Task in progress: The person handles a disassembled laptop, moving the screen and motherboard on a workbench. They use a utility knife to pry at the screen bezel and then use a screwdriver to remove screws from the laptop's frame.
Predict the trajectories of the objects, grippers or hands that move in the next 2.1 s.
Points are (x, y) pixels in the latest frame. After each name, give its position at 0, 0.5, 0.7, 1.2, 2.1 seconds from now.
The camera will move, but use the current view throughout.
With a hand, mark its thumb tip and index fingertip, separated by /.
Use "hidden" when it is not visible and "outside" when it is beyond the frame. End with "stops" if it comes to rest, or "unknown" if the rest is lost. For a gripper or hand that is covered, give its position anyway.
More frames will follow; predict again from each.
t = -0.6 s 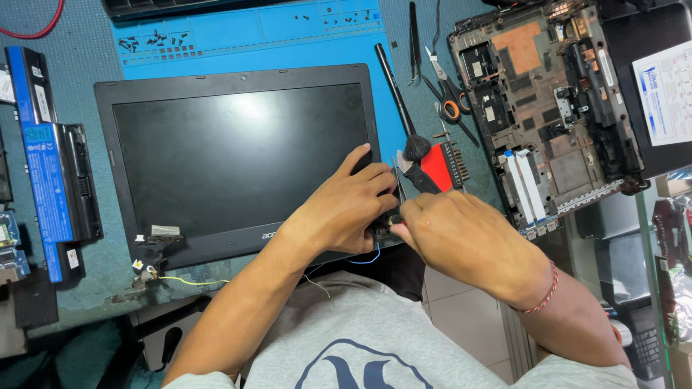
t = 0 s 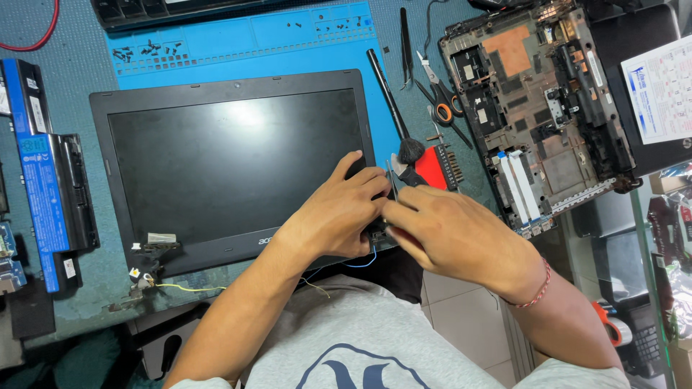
right hand: (392, 229)/(399, 227) (399, 233)/(387, 223) (398, 227)/(387, 220) (398, 238)/(390, 230) (395, 212)/(400, 203)

